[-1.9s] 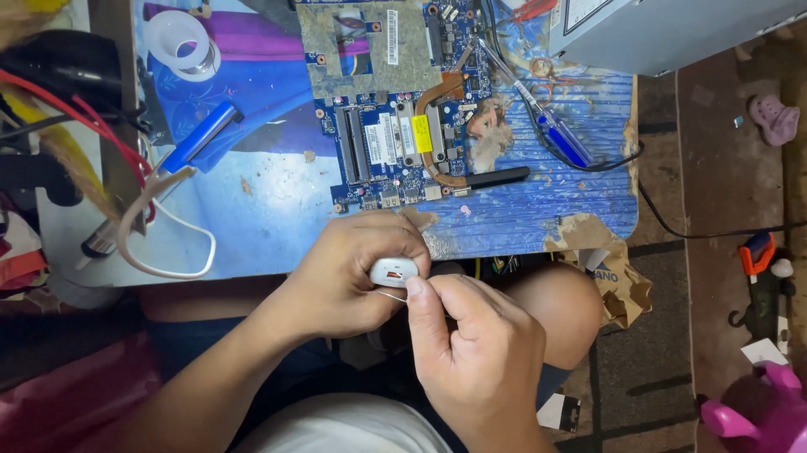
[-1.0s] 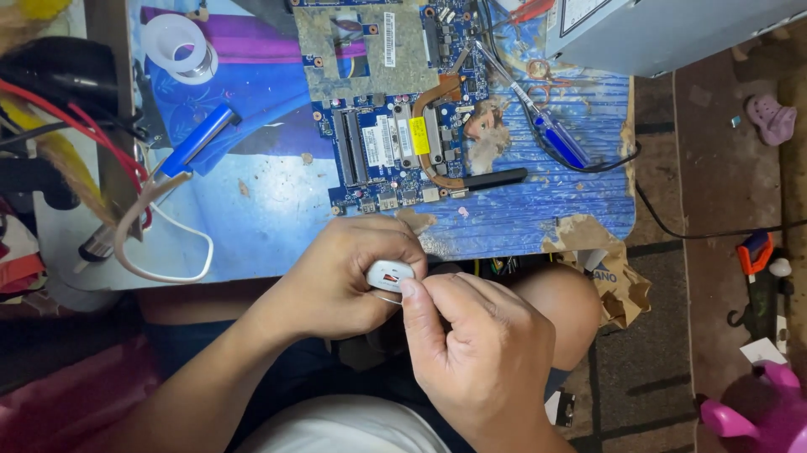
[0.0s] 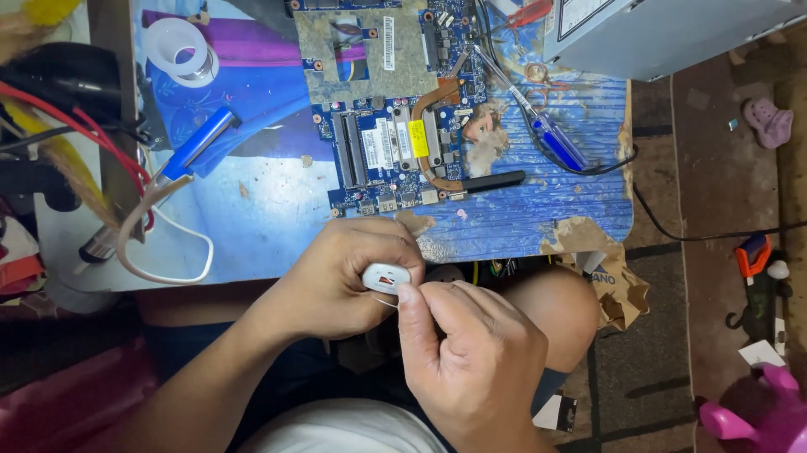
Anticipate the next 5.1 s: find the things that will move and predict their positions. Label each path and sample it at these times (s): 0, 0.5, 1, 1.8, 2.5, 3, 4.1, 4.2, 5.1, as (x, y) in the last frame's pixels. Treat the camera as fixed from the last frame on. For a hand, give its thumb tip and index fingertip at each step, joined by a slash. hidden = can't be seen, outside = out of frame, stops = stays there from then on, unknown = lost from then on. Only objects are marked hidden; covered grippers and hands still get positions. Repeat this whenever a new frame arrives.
metal tweezers: (396, 306) (396, 302) (420, 305) (413, 292) (407, 297) stops
left hand: (400, 283)/(410, 294) (404, 283)/(409, 292) (394, 278)/(413, 288) (404, 272)/(421, 275) (405, 270)/(419, 276) stops
right hand: (413, 285)/(425, 327) (415, 283)/(427, 327) (438, 296)/(437, 323) (428, 286)/(416, 302) (421, 284)/(411, 298) (421, 284)/(413, 296) (422, 283)/(427, 309) (423, 282)/(434, 315) (420, 283)/(442, 316)

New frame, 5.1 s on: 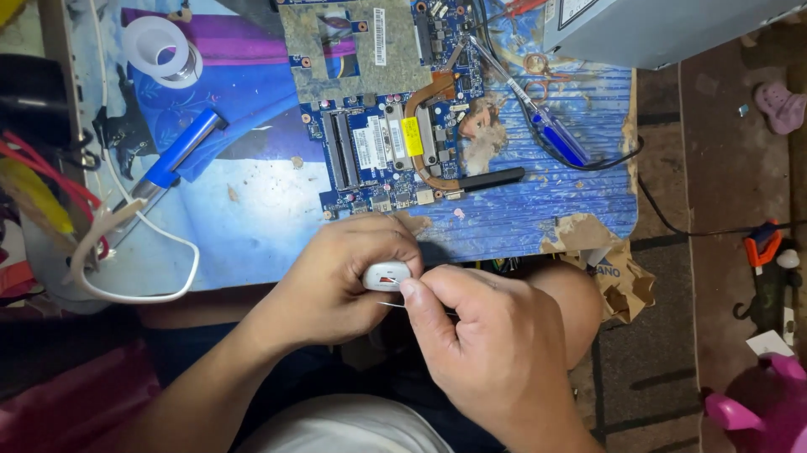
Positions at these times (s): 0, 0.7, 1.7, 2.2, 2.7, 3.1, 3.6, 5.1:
right hand: (414, 287)/(438, 320) (428, 295)/(431, 317) (418, 287)/(432, 315) (420, 288)/(444, 323) (416, 287)/(432, 317) (420, 289)/(428, 312) (417, 289)/(429, 313) (413, 284)/(413, 292)

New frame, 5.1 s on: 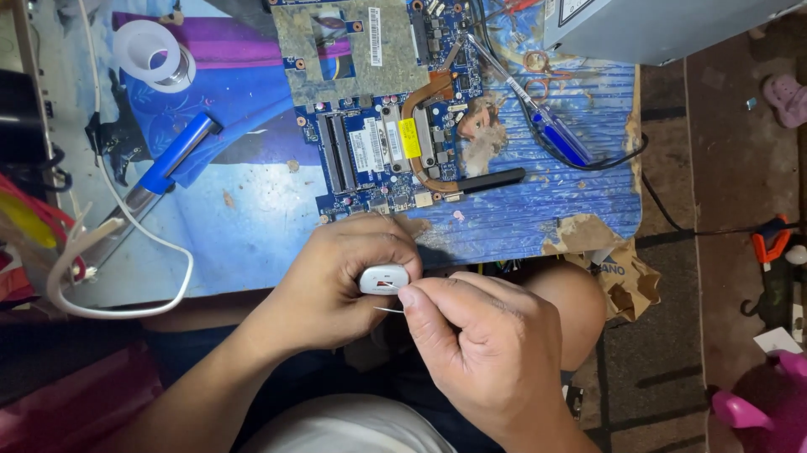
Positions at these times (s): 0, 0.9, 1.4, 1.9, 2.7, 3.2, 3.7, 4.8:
white USB wall charger: (383, 279) (383, 280) (381, 276) (382, 277) (381, 277) (376, 280) (350, 327) (295, 378)
metal tweezers: (401, 311) (396, 312) (391, 308) (401, 312) (397, 308) (449, 285) (527, 203) hidden
left hand: (405, 282)/(413, 287) (413, 281)/(414, 285) (414, 282)/(414, 284) (408, 278)/(414, 285) (404, 281)/(413, 284) (390, 279)/(410, 285) (341, 342)/(384, 307) (306, 394)/(320, 327)
right hand: (411, 289)/(412, 297) (406, 290)/(415, 311) (405, 290)/(407, 300) (416, 292)/(413, 301) (411, 288)/(408, 299) (469, 282)/(454, 278) (530, 231)/(542, 190) outside

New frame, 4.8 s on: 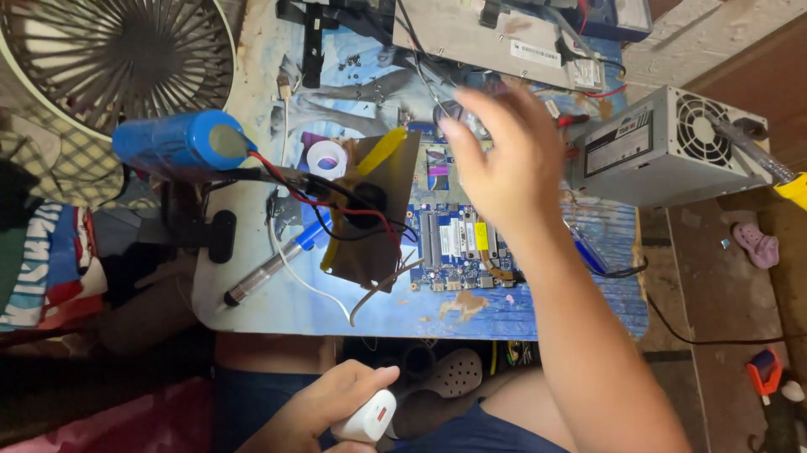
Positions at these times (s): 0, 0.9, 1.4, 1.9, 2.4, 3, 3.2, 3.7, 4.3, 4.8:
white USB wall charger: (369, 418) (383, 395) (446, 339) (440, 337) (439, 337) (436, 337) (435, 335) (431, 332) (423, 326) (433, 327)
white USB cable: hidden hidden (445, 171) (447, 201) (446, 206) (441, 219) (438, 217) (437, 215) (452, 204) (446, 209)
left hand: (374, 436)/(396, 373) (393, 393)/(394, 366) (451, 362)/(464, 315) (450, 355)/(458, 314) (448, 352)/(455, 315) (439, 348)/(453, 314) (435, 348)/(451, 312) (428, 347)/(448, 308) (430, 347)/(437, 302) (448, 346)/(446, 298)
right hand: (450, 116)/(457, 92) outside (501, 311)/(499, 300) (479, 350)/(487, 341) (476, 350)/(488, 351) (471, 352)/(483, 352) (468, 348)/(478, 351) (468, 344)/(478, 346) (488, 341)/(499, 340) (491, 319)/(505, 342)

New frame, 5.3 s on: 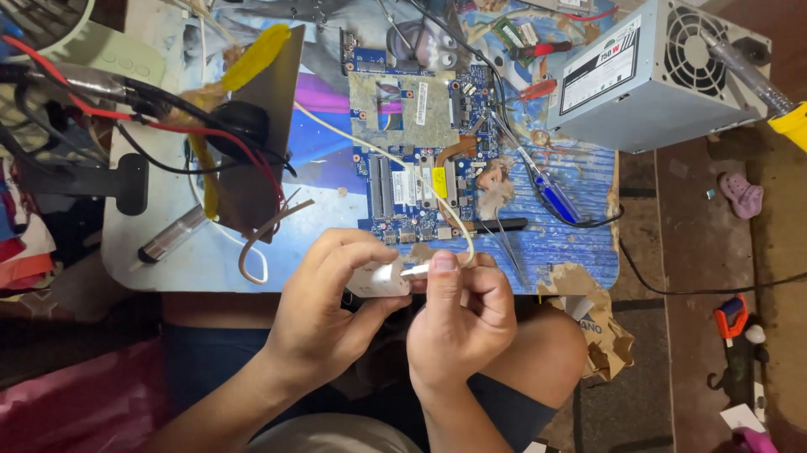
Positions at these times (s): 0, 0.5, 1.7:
left hand: (407, 296)/(391, 256) (405, 292)/(386, 249) (396, 283)/(388, 240)
right hand: (445, 255)/(445, 295) (433, 257)/(437, 288) (421, 259)/(423, 286)

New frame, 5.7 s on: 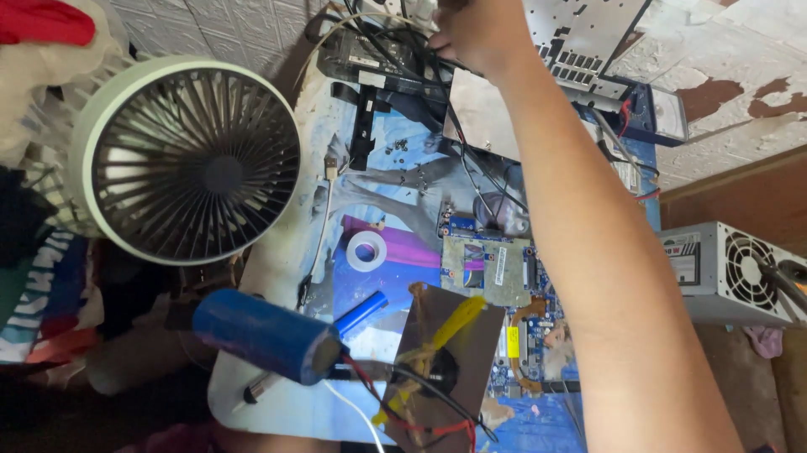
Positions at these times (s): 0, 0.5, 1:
right hand: (455, 14)/(438, 10) (526, 102)/(516, 89) (541, 142)/(531, 130)

